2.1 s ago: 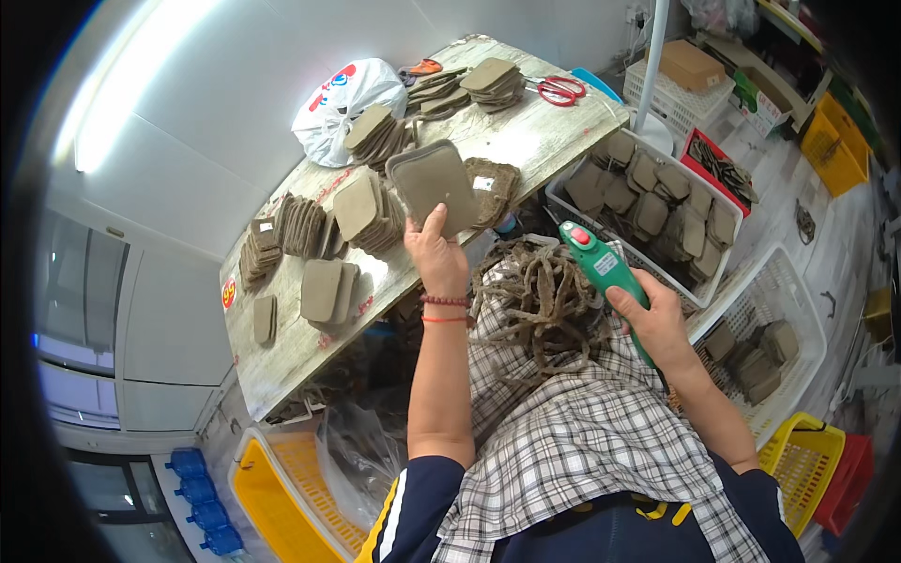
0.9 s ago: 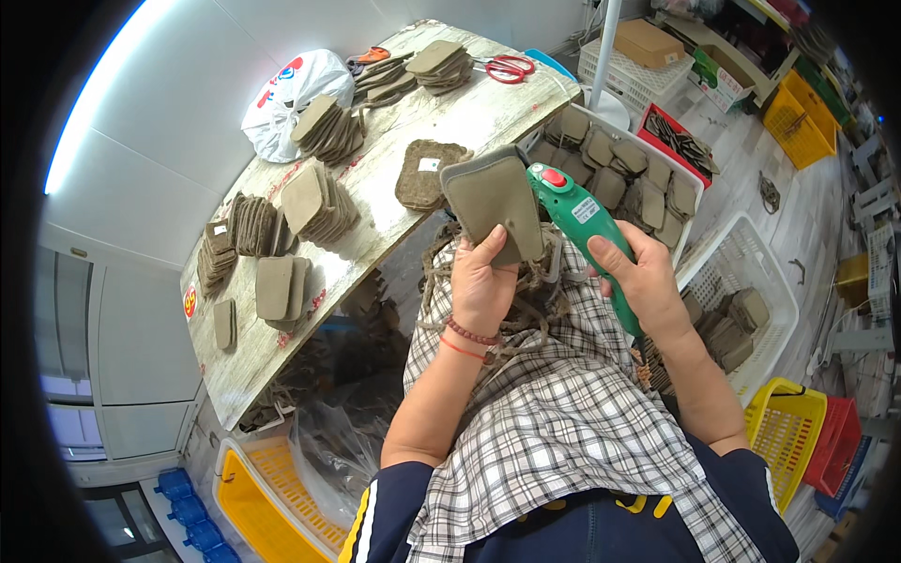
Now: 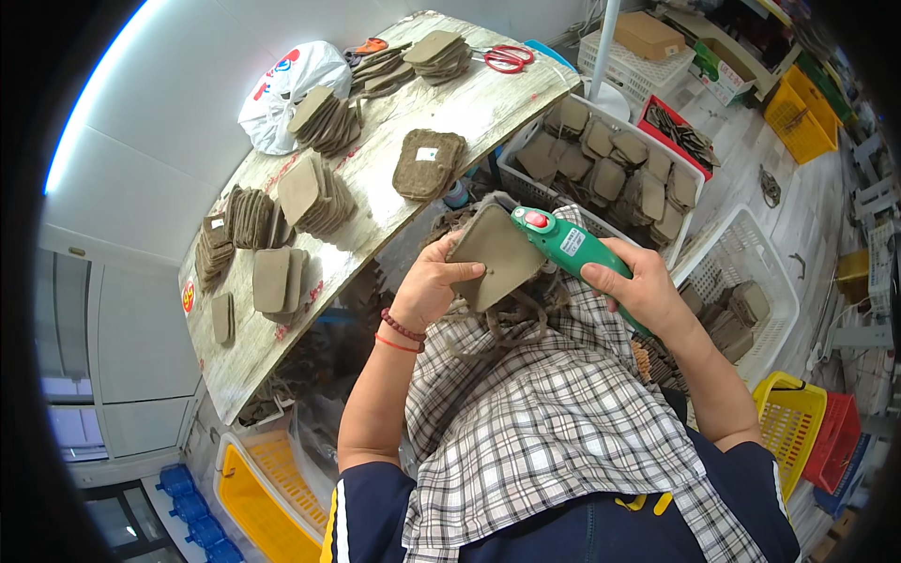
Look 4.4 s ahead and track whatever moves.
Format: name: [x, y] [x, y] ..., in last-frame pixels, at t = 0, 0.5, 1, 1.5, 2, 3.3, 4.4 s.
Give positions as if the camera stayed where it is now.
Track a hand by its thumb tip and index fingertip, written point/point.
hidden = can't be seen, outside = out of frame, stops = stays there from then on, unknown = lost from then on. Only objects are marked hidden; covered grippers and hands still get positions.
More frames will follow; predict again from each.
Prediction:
green electric scissors: [577, 251] [581, 265] [560, 274] [552, 238] [557, 261] [604, 239] [557, 228]
olive fabric pad: [496, 256] [456, 262] [473, 286] [481, 280] [432, 208] [260, 280] [260, 280]
olive fabric pad: [428, 160] [428, 160] [428, 160] [428, 160] [428, 160] [428, 160] [407, 140]
left hand: [480, 268]/[483, 231] [442, 241]/[443, 233] [467, 261]/[466, 251] [471, 256]/[469, 242] [456, 215]/[435, 201] [393, 214]/[375, 200] [411, 165]/[400, 148]
right hand: [586, 270]/[584, 263] [594, 279]/[590, 281] [574, 289]/[573, 284] [562, 252]/[558, 257] [562, 280]/[562, 273] [611, 252]/[608, 250] [561, 249]/[563, 234]

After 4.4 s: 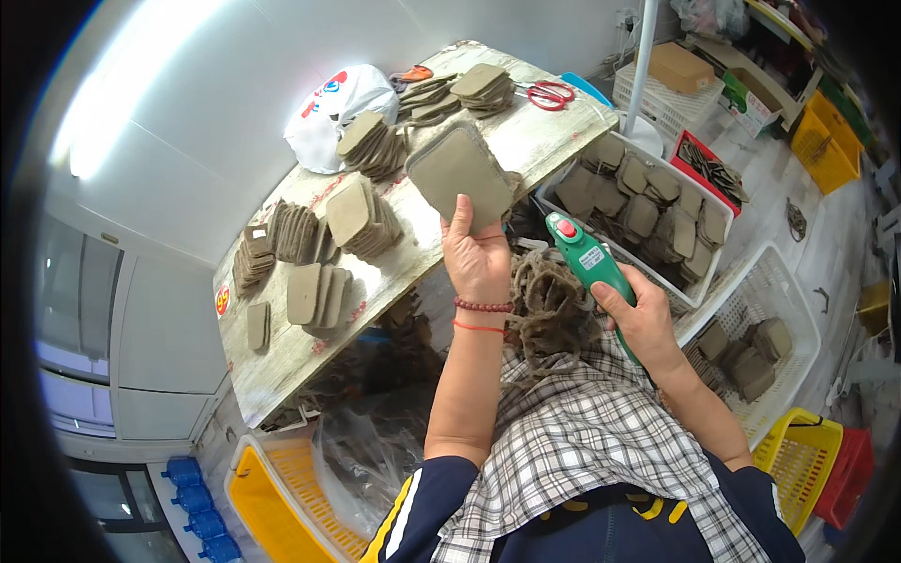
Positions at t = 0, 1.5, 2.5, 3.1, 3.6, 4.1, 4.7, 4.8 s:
green electric scissors: [593, 266] [650, 287] [628, 309] [604, 315] [559, 307] [608, 281] [622, 287] [618, 284]
olive fabric pad: [459, 176] [548, 250] [513, 285] [519, 310] [497, 340] [296, 281] [301, 287] [301, 287]
left hand: [460, 199]/[450, 182] [524, 261]/[527, 234] [499, 264]/[497, 256] [517, 290]/[515, 279] [504, 317]/[504, 301] [302, 284]/[279, 277] [484, 221]/[475, 192] [467, 212]/[464, 189]
right hand: [596, 286]/[597, 271] [657, 307]/[654, 290] [637, 325]/[631, 319] [615, 331]/[611, 319] [567, 319]/[565, 315] [617, 293]/[615, 296] [631, 302]/[626, 301] [626, 298]/[622, 297]

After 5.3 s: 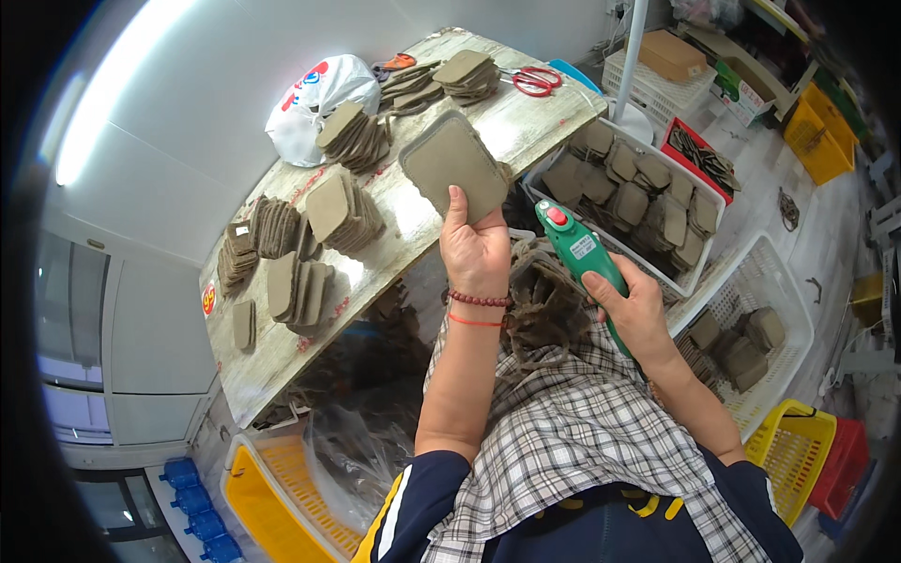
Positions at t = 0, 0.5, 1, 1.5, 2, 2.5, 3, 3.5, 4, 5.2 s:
green electric scissors: [584, 255] [600, 247] [623, 234] [624, 278] [611, 278] [605, 299] [573, 297] [579, 275] [618, 282] [612, 260]
olive fabric pad: [453, 167] [500, 173] [531, 208] [519, 238] [522, 278] [493, 290] [504, 318] [274, 275] [284, 279] [284, 279]
olive fabric pad: hidden [477, 188] [477, 188] [477, 188] [477, 188] [477, 188] [477, 188] [477, 188] [477, 188] [505, 164]
left hand: [447, 187]/[452, 170] [500, 195]/[506, 179] [528, 228]/[530, 208] [500, 251]/[501, 223] [504, 283]/[507, 256] [478, 265]/[479, 259] [500, 291]/[502, 281] [270, 284]/[261, 283] [493, 214]/[464, 185] [505, 184]/[507, 170]
right hand: [587, 275]/[587, 263] [601, 267]/[602, 253] [627, 255]/[621, 248] [631, 301]/[633, 278] [620, 296]/[612, 291] [616, 315]/[612, 309] [584, 314]/[582, 305] [588, 289]/[586, 289] [629, 294]/[623, 294] [612, 279]/[609, 266]

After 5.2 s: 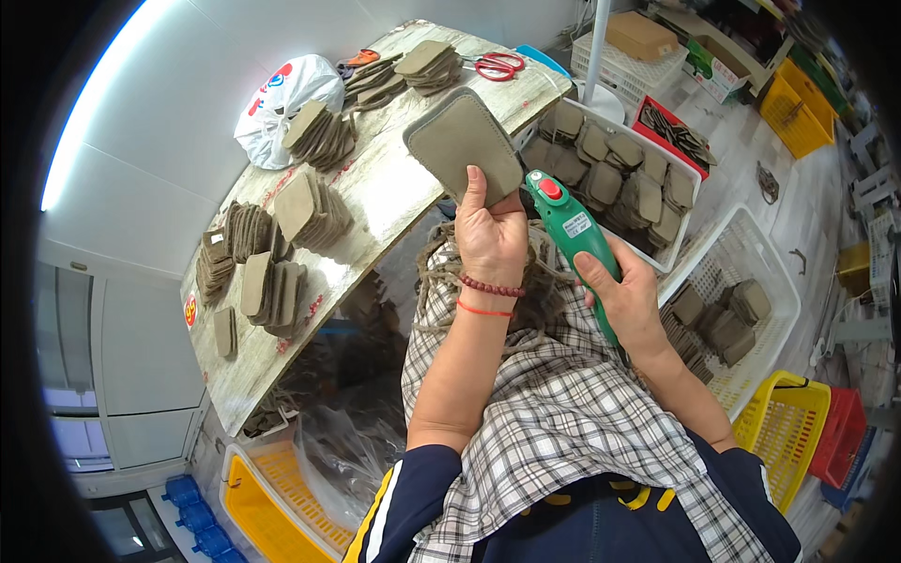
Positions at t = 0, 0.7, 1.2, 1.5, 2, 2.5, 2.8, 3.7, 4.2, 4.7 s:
green electric scissors: [579, 236] [588, 222] [616, 220] [614, 249] [591, 246] [599, 269] [598, 277] [602, 265] [599, 279] [558, 259]
olive fabric pad: [463, 148] [486, 155] [505, 192] [493, 207] [503, 248] [469, 256] [475, 266] [473, 275] [471, 268] [492, 288]
left hand: [465, 168]/[468, 154] [491, 181]/[499, 167] [498, 213]/[499, 189] [478, 225]/[475, 194] [488, 262]/[491, 235] [454, 242]/[456, 230] [462, 248]/[464, 236] [460, 255]/[464, 246] [453, 250]/[455, 241] [482, 265]/[485, 252]
right hand: [579, 256]/[578, 243] [588, 243]/[588, 228] [623, 239]/[613, 233] [621, 272]/[617, 250] [601, 267]/[595, 259] [610, 288]/[604, 278] [607, 297]/[602, 281] [609, 283]/[604, 269] [609, 300]/[605, 280] [566, 278]/[566, 262]

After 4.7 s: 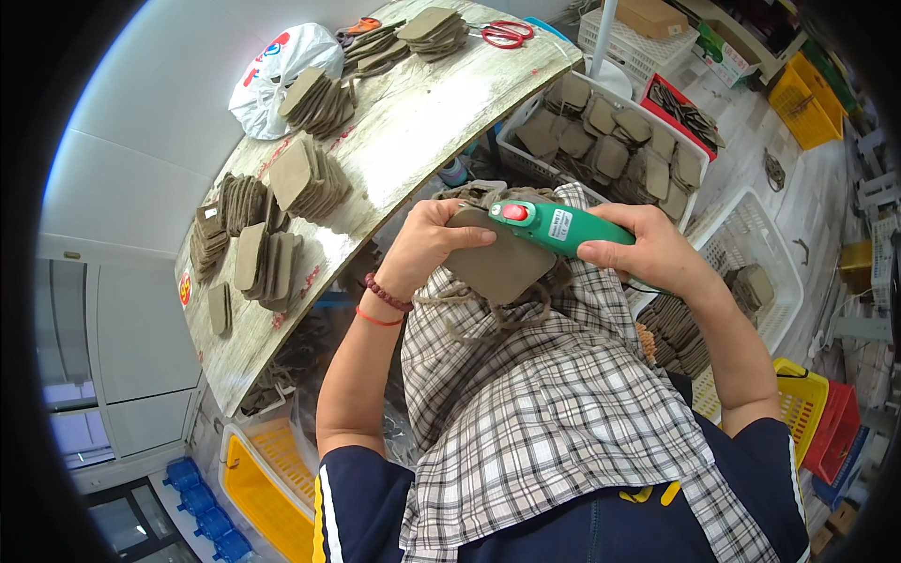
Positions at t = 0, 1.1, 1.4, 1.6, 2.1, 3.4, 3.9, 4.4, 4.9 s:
green electric scissors: [569, 229] [580, 228] [574, 220] [575, 228] [526, 198] [393, 104] stops
olive fabric pad: [500, 258] [459, 206] [469, 224] [460, 235] [315, 244] hidden hidden hidden hidden
left hand: [489, 234]/[491, 220] [442, 219]/[434, 194] [451, 232]/[445, 208] [444, 243]/[443, 219] [293, 265]/[286, 253] [445, 149]/[428, 144] [620, 144]/[590, 137] [613, 152]/[589, 140] [595, 154]/[580, 145]
right hand: [580, 249]/[578, 233] [592, 247]/[586, 244] [584, 240]/[580, 237] [587, 246]/[583, 238] [532, 218]/[539, 194] [713, 281]/[705, 282] [737, 351]/[711, 342] [746, 340]/[722, 337] [747, 339]/[728, 338]

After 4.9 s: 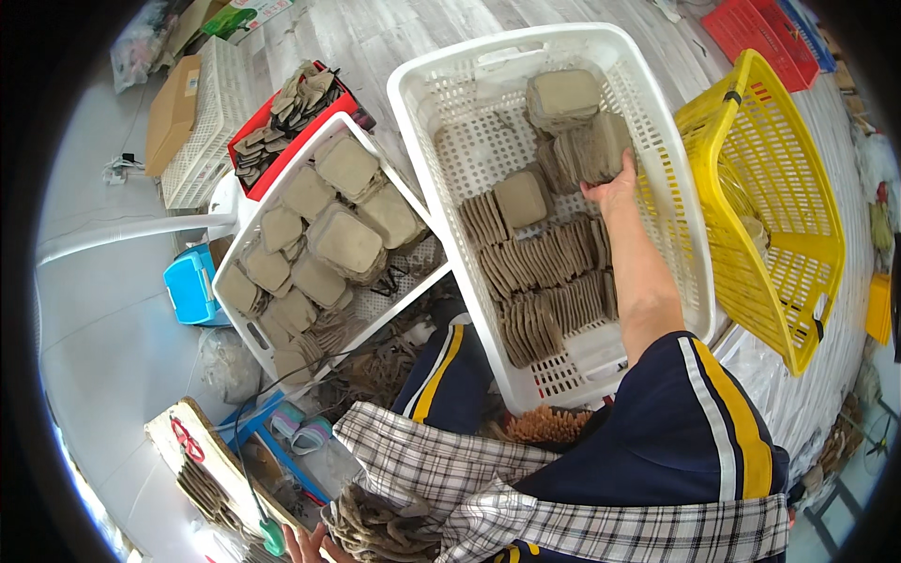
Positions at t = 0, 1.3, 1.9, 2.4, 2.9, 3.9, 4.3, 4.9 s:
green electric scissors: [272, 535] [272, 535] [272, 535] [272, 535] [253, 494] [295, 518] [334, 562] outside
stack of olive fabric pads: [591, 151] [564, 168] outside outside outside outside stops
olive fabric pad: hidden hidden hidden hidden hidden [283, 549] outside outside
left hand: [329, 535]/[320, 532] [310, 506]/[314, 468] outside/[335, 543] outside/[315, 560] [311, 557]/[307, 548] [306, 553]/[284, 550] outside outside
right hand: [626, 146]/[608, 161] [606, 192]/[582, 153] outside [291, 536]/[285, 562] [263, 483]/[243, 486] [308, 533]/[313, 502] outside/[346, 539] outside

